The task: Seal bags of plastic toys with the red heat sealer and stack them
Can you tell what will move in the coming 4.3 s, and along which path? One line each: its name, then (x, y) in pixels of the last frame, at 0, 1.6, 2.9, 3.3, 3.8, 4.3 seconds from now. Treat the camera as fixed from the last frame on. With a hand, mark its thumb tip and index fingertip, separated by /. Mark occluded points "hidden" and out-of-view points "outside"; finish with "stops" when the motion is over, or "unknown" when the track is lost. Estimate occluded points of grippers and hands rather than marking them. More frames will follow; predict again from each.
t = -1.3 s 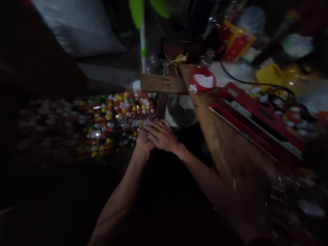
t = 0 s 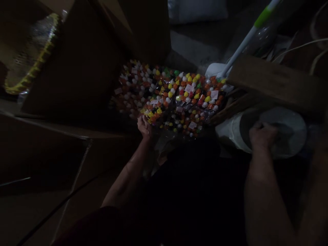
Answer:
clear bag of plastic toys: (158, 111) hidden outside outside outside outside

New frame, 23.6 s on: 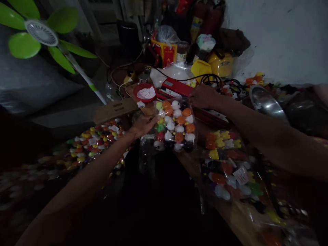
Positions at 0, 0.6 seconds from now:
left hand: (159, 116)/(153, 125) (153, 121)/(149, 129)
right hand: (192, 99)/(190, 102) (187, 94)/(188, 96)

